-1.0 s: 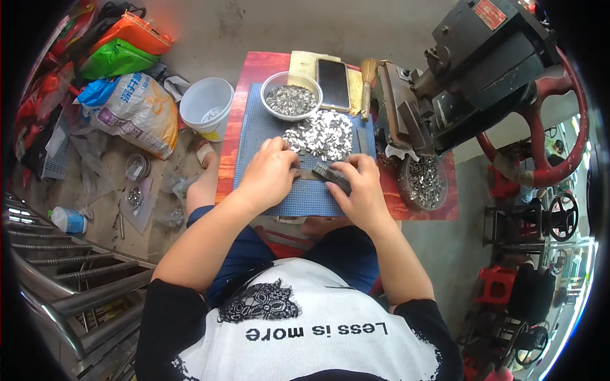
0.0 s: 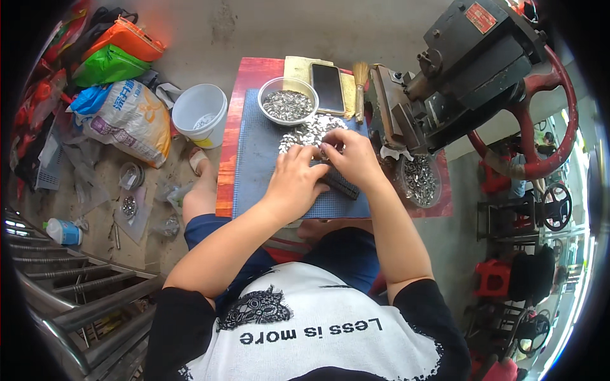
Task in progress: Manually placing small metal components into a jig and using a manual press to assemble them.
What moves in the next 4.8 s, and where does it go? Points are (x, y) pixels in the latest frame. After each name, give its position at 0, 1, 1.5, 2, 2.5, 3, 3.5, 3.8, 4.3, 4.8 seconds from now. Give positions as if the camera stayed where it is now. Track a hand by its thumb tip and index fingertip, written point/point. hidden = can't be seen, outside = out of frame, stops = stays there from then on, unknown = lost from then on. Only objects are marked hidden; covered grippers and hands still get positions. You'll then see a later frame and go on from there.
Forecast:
dark slotted metal jig bar: (337, 183) (309, 183) stops
left hand: (324, 184)/(325, 169) (282, 163)/(281, 157) (282, 181)/(284, 174) (302, 159)/(302, 154) (308, 156)/(309, 149) (303, 160)/(305, 157) (297, 159)/(294, 153) (288, 176)/(285, 170) (291, 177)/(292, 173) (299, 166)/(298, 159)
right hand: (325, 146)/(327, 139) (328, 171)/(331, 164) (333, 187)/(336, 180) (331, 166)/(333, 162) (328, 186)/(329, 180) (328, 160)/(330, 156) (327, 162)/(330, 156) (326, 168)/(329, 162) (322, 187)/(324, 180) (317, 189)/(322, 182)

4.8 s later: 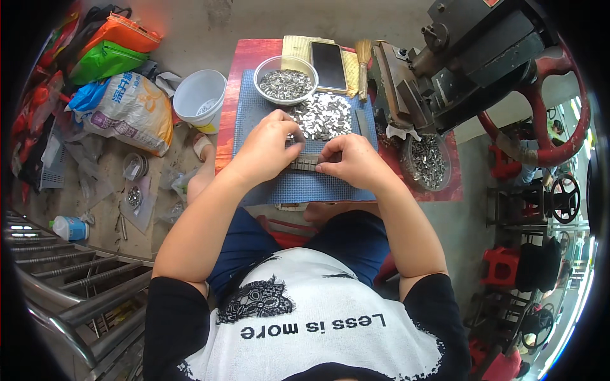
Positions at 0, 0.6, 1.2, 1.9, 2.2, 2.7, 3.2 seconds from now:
left hand: (299, 148)/(298, 140) (295, 164)/(295, 156) (300, 134)/(299, 127) (300, 154)/(298, 149) (301, 164)/(300, 157) (289, 174)/(285, 157) (290, 170)/(286, 157)
right hand: (319, 171)/(324, 164) (313, 133)/(315, 129) (319, 150)/(322, 144) (317, 165)/(318, 158) (324, 164)/(322, 158) (323, 167)/(324, 161) (333, 152)/(341, 149)

